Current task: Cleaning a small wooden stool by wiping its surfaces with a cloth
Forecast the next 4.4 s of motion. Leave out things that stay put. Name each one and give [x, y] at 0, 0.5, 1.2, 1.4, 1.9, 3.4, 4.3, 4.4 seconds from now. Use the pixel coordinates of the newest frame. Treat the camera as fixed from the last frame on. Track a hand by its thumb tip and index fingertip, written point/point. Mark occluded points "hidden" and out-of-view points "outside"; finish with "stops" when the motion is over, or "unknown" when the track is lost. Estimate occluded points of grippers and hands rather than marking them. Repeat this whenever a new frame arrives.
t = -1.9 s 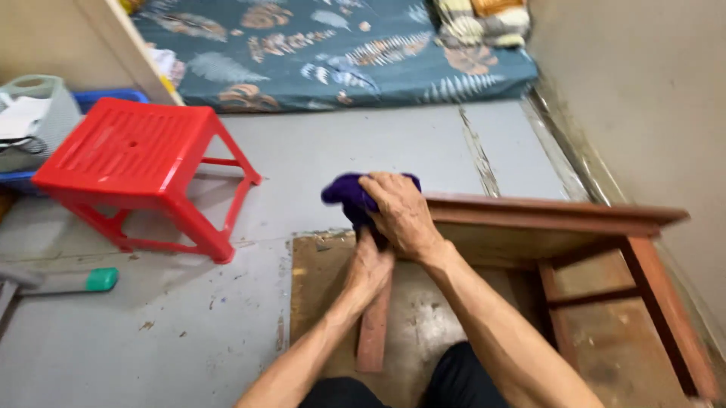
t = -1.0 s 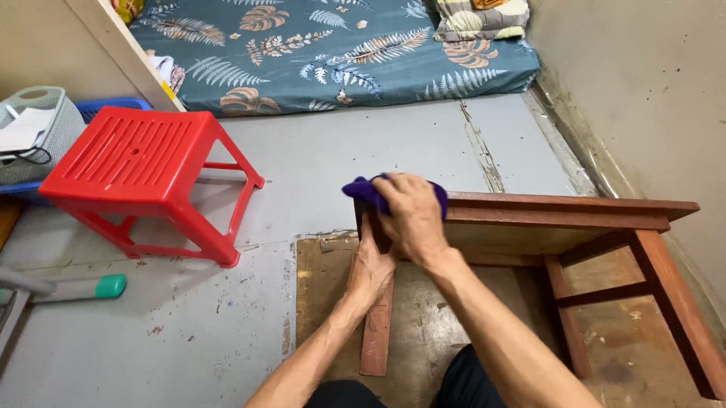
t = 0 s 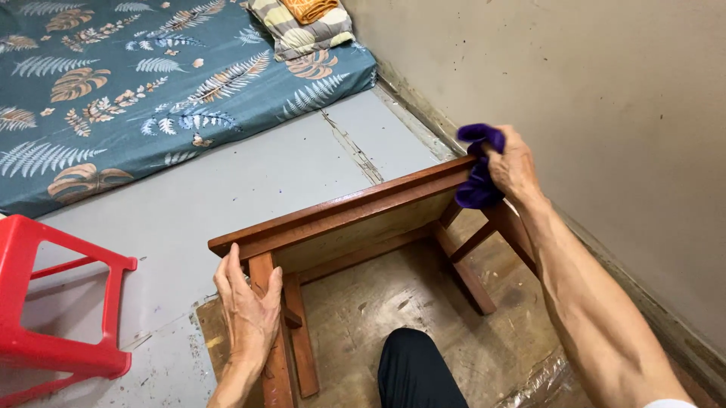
small wooden stool: [363, 252] [364, 246] [379, 244] [379, 247] [390, 251] [383, 253] [374, 247] [373, 244]
purple cloth: [480, 167] [476, 184] [252, 266] [245, 270] [258, 341] [477, 203] [574, 280] [570, 277]
left hand: [277, 274]/[235, 247] [278, 273]/[234, 250] [240, 296]/[209, 260] [244, 299]/[214, 269] [197, 293]/[230, 274] [422, 227]/[419, 222] [397, 214]/[385, 186] [396, 214]/[385, 185]
right hand: [491, 150]/[490, 139] [481, 184]/[488, 164] [271, 283]/[246, 250] [264, 287]/[235, 258] [275, 350]/[249, 314] [455, 222]/[481, 191] [556, 298]/[580, 268] [554, 303]/[577, 271]

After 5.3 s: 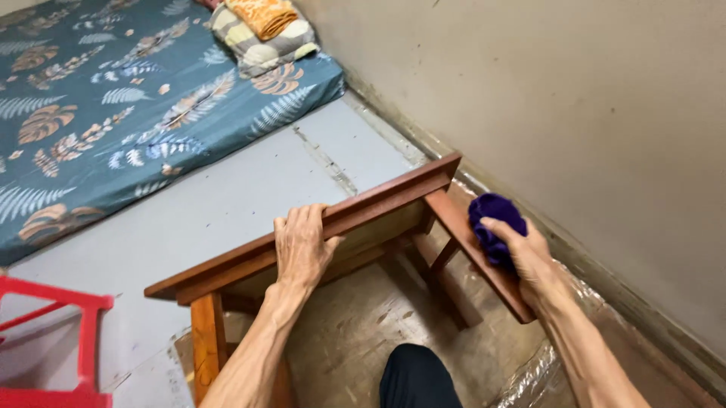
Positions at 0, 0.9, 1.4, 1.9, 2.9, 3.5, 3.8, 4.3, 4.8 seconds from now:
small wooden stool: [335, 261] [329, 217] [246, 234] [224, 264] [233, 278] [261, 258] [249, 271] [225, 272] [224, 267]
purple cloth: [496, 227] [434, 295] [283, 344] [242, 388] [233, 223] [149, 348] [348, 136] [338, 154] [122, 368]
left hand: [337, 244]/[327, 214] [273, 211]/[236, 203] [145, 309]/[80, 291] [91, 356]/[154, 317] [149, 354]/[221, 330] [186, 339]/[195, 308] [127, 358]/[227, 348] [105, 351]/[212, 343] [90, 341]/[183, 286]
right hand: [478, 218]/[492, 221] [408, 305]/[457, 281] [248, 368]/[308, 319] outside/[271, 358] [223, 242]/[236, 200] [174, 369]/[117, 349] [337, 169]/[341, 129] [328, 174]/[339, 147] [138, 403]/[102, 375]

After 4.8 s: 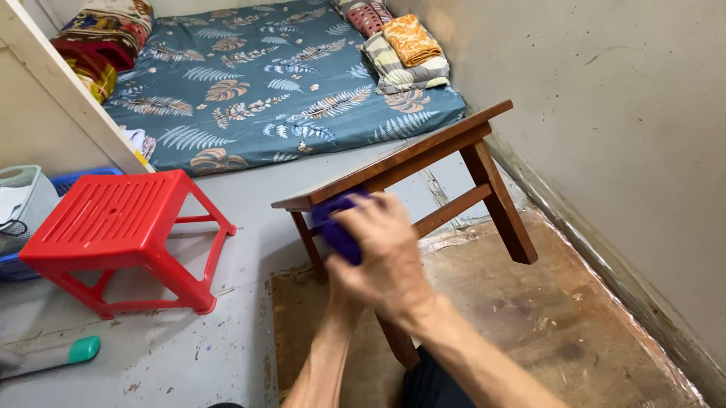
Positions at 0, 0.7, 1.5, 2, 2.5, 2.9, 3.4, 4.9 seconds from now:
small wooden stool: [403, 193] [397, 187] [387, 181] [388, 178] [386, 180] [392, 181] stops
purple cloth: [339, 224] [344, 238] [355, 274] [354, 264] [468, 187] [390, 231] [460, 193] [518, 237]
left hand: [325, 202]/[358, 203] [310, 210]/[343, 219] [311, 197]/[356, 220] [308, 192]/[354, 218] [316, 200]/[369, 222] [323, 198]/[371, 211] [321, 206]/[371, 221] [362, 222]/[334, 205]
right hand: [335, 254]/[333, 221] [347, 263]/[338, 226] [353, 301]/[351, 261] [349, 288]/[354, 254] [456, 212]/[465, 181] [387, 250]/[381, 216] [461, 225]/[449, 187] [512, 253]/[523, 228]

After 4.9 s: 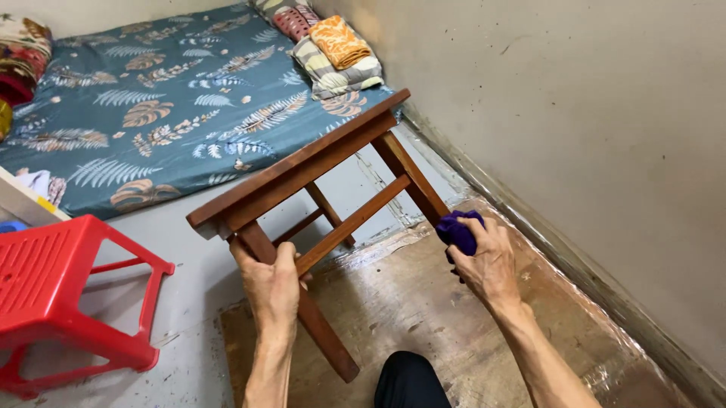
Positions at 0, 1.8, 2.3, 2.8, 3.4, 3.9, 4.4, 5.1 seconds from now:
small wooden stool: [318, 204] [246, 302] [254, 308] [256, 306] [361, 291] [386, 289] [370, 283] [347, 291]
purple cloth: [458, 233] [357, 294] [352, 294] [347, 292] [418, 294] [407, 271] [375, 262] [285, 279]
right hand: [455, 250]/[462, 225] [340, 266]/[336, 273] [336, 264]/[332, 273] [327, 265]/[314, 269] [424, 250]/[402, 241] [428, 224]/[407, 236] [392, 216]/[371, 230] [268, 277]/[278, 255]

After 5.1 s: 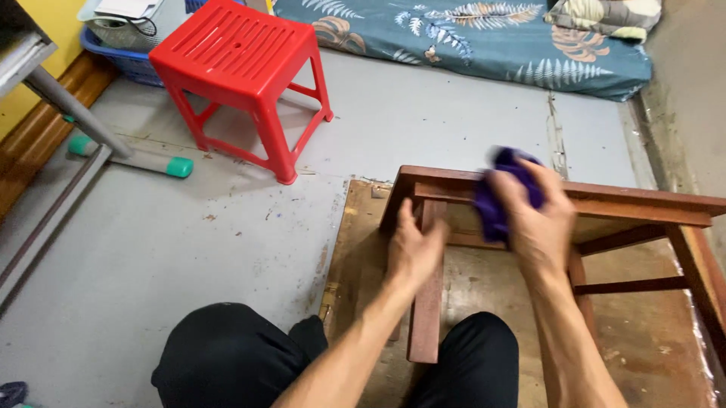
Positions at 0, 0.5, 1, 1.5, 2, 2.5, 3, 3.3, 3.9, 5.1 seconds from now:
small wooden stool: [550, 244] [563, 251] [545, 237] [541, 228] [540, 229] [555, 231] [548, 239] [547, 243] [559, 250] [559, 266]
purple cloth: [505, 193] [468, 189] [647, 206] outside [694, 232] [549, 214] [413, 215] [419, 206] [413, 245] [419, 313]
left hand: [444, 208]/[402, 200] [445, 262]/[410, 206] [449, 254]/[409, 200] [449, 253]/[406, 201] [446, 250]/[406, 199] [449, 251]/[411, 198] [445, 253]/[443, 236] [419, 250]/[431, 246] [389, 222]/[421, 219] [393, 228]/[437, 224]
right hand: [497, 180]/[508, 165] [459, 195]/[468, 175] [636, 200]/[643, 186] outside [706, 217]/[706, 215] [555, 206]/[556, 204] [391, 214]/[393, 208] [414, 215]/[424, 206] [409, 254]/[421, 246] [412, 309]/[424, 305]

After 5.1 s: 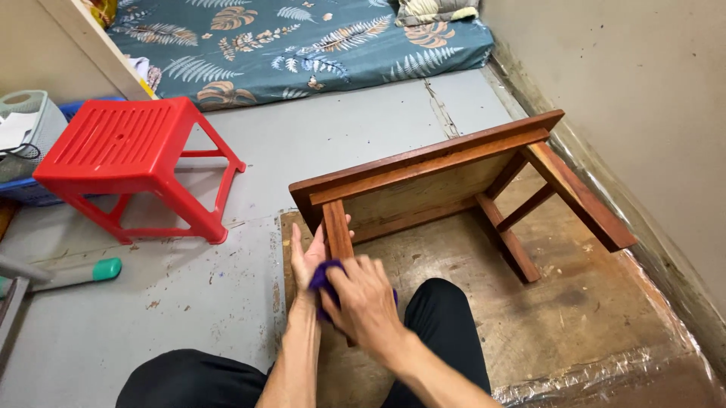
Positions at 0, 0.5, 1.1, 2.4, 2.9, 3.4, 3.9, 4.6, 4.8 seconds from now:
small wooden stool: [437, 204] [440, 210] [439, 198] [423, 190] [424, 189] [425, 183] [424, 190] [423, 217] [425, 217]
purple cloth: [331, 286] [347, 305] [332, 198] [539, 156] [613, 237] [595, 199] [577, 189] [612, 281] [632, 303]
left hand: [293, 228]/[338, 212] [296, 229]/[341, 213] [304, 216]/[319, 213] [425, 175]/[432, 144] [425, 172]/[429, 144] [428, 169]/[430, 143] [427, 171]/[428, 145] [424, 180]/[419, 195] [440, 180]/[424, 191]
right hand: [325, 285]/[332, 277] [336, 327]/[340, 298] [333, 221]/[332, 195] [536, 159]/[549, 146] [602, 235]/[620, 223] [580, 177]/[590, 180] [562, 187]/[585, 171] [605, 266]/[628, 256] [599, 269]/[607, 285]

